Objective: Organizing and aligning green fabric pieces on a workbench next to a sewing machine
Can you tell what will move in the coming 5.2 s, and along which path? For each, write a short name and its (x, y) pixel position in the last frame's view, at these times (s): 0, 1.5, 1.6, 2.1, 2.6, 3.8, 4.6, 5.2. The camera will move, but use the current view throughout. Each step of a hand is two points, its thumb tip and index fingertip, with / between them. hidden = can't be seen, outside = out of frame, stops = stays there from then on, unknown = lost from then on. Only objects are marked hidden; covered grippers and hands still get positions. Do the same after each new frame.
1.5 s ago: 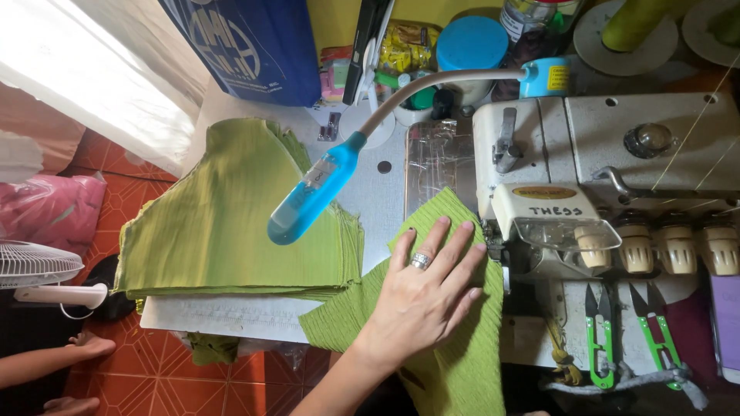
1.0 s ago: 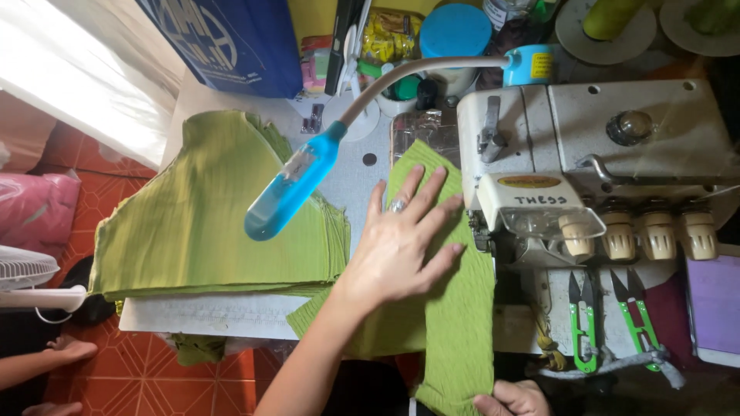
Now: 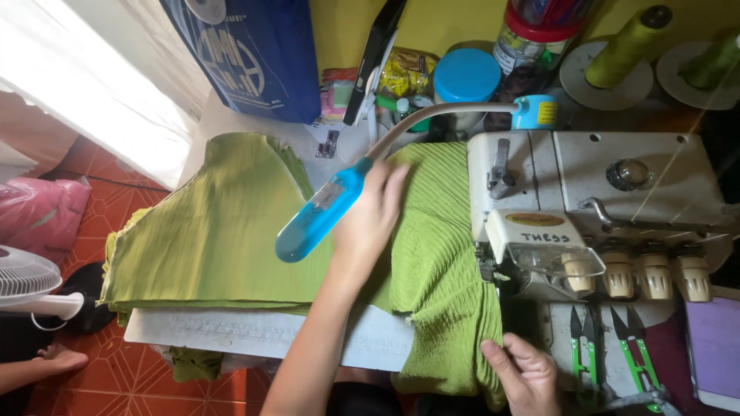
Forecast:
green ribbed fabric piece: (439, 254) (415, 238) (414, 233) (415, 213) (395, 245) (427, 281) (409, 282) (380, 276)
left hand: (404, 171)/(398, 171) (463, 302)/(463, 263) (463, 291)/(463, 248) (443, 231)/(462, 193) (404, 246)/(384, 211) (453, 255)/(435, 237) (408, 285)/(458, 278) (482, 298)/(466, 293)
right hand: (484, 347)/(500, 377) (473, 342)/(477, 319) (473, 332)/(472, 309) (451, 319)/(449, 289) (432, 319)/(440, 298) (473, 334)/(469, 327) (474, 337)/(469, 332) (481, 348)/(479, 326)

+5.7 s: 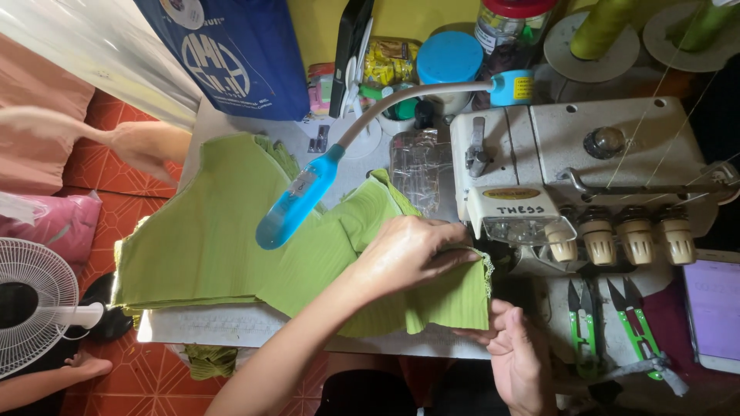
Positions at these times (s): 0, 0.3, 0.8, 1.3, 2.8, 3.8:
green ribbed fabric piece: (376, 263) (371, 262) (371, 259) (370, 259) (350, 250) (332, 263)
green thread snips: (636, 327) (636, 327) (636, 327) (636, 327) (641, 329) (497, 333)
left hand: (475, 258)/(454, 250) (469, 262)/(459, 249) (457, 251)/(446, 243) (480, 305)/(478, 262) (405, 189)/(384, 194) (375, 241)/(371, 246)
right hand: (517, 310)/(474, 299) (468, 321)/(469, 314) (454, 326)/(453, 334) (479, 335)/(478, 341) (644, 346)/(654, 335) (487, 333)/(490, 323)

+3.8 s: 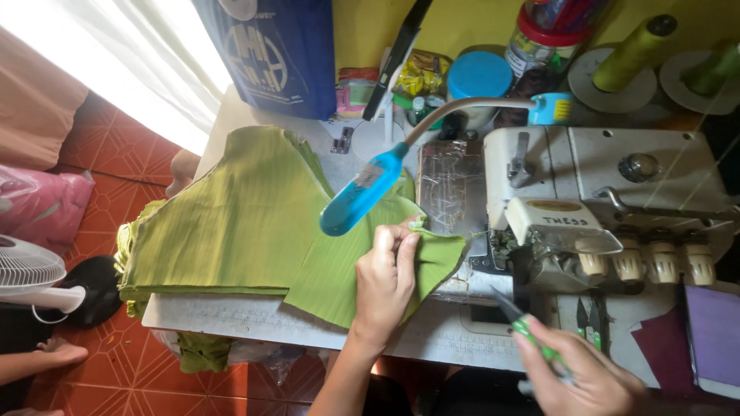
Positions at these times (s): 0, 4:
green thread snips: (532, 335) (640, 342)
left hand: (413, 239)/(407, 243) (511, 372)/(526, 351)

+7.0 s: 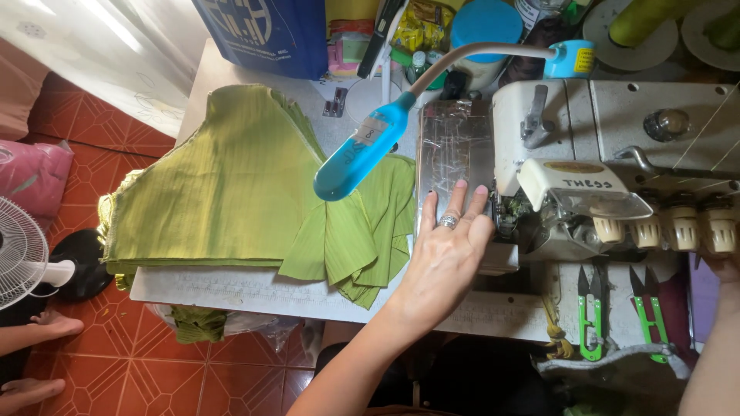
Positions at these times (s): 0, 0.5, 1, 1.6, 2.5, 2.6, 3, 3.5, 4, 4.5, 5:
long metal tweezers: hidden hidden (658, 321) (590, 340) (567, 327) (568, 326) (565, 326) (571, 318) (539, 283) (541, 284) (547, 283)
blue gooseneck lamp: (362, 150) (362, 150) (362, 150) (362, 150) (362, 150) (362, 150) (362, 150) (362, 150) (398, 164) (480, 216) (488, 216)
left hand: (478, 235)/(482, 234) (528, 272)/(515, 273) (517, 292)/(536, 277) (512, 276)/(515, 259) (517, 273)/(521, 258) (516, 273)/(520, 257) (514, 272)/(518, 255) (382, 260)/(374, 222) (319, 274)/(361, 166) (408, 351)/(453, 247) (422, 346)/(455, 241)

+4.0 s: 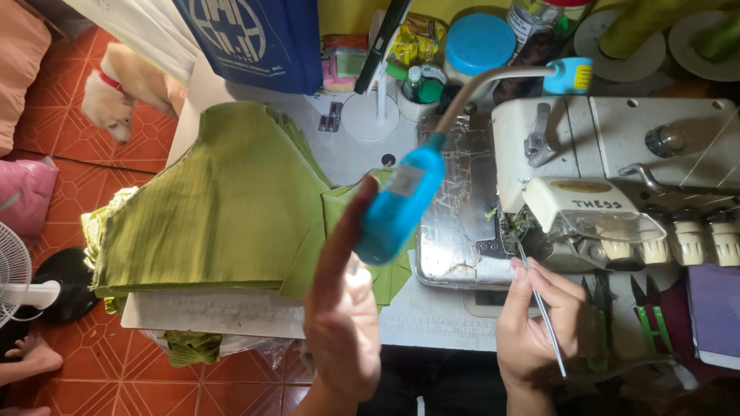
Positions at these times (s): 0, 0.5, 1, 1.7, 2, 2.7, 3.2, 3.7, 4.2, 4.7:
long metal tweezers: (541, 306) (544, 307) (550, 306) (552, 302) (553, 300) (555, 303) (548, 301) (589, 292) (597, 292) (606, 292)
blue gooseneck lamp: (400, 203) (489, 259) (495, 257) (485, 256) (487, 256) (480, 253) stops
left hand: (322, 327)/(360, 201) (420, 413)/(461, 290) (435, 408)/(463, 286) (430, 404)/(447, 261) (430, 403)/(457, 279) (413, 390)/(405, 272) (390, 317)/(402, 239) (364, 294)/(365, 251) (341, 291)/(340, 255) (450, 255)/(450, 227)
right hand: (523, 267)/(528, 277) (528, 262)/(529, 274) (531, 260)/(537, 273) (537, 260)/(536, 271) (535, 258)/(538, 269) (533, 261)/(538, 269) (526, 259)/(534, 265) (549, 262)/(553, 253) (496, 245)/(506, 232) (549, 253)/(567, 262)

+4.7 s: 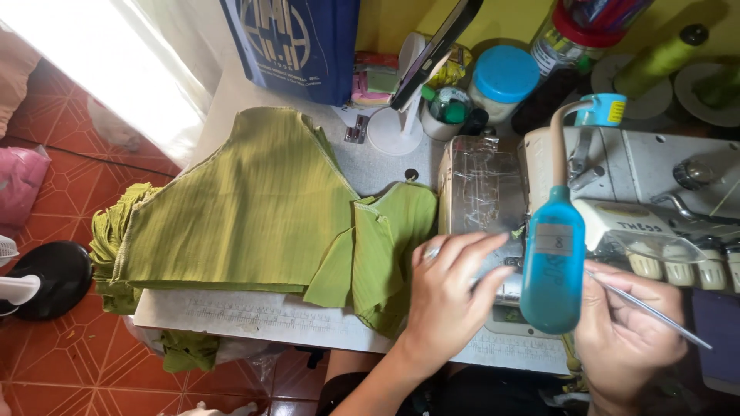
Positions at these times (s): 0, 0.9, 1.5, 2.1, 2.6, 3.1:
long metal tweezers: (647, 309) (624, 311) outside outside hidden hidden
blue gooseneck lamp: (553, 263) (514, 254) (618, 277) (484, 157) (446, 174) (446, 174)
left hand: (500, 266)/(502, 238) (490, 222)/(488, 232) (663, 343)/(622, 260) (509, 189)/(494, 133) (372, 331)/(380, 305) (404, 226)/(353, 203)
right hand: (590, 270)/(608, 279) (592, 291)/(618, 297) (737, 386)/outside (721, 339)/(736, 333) (682, 289)/(695, 318) (678, 308)/(671, 310)

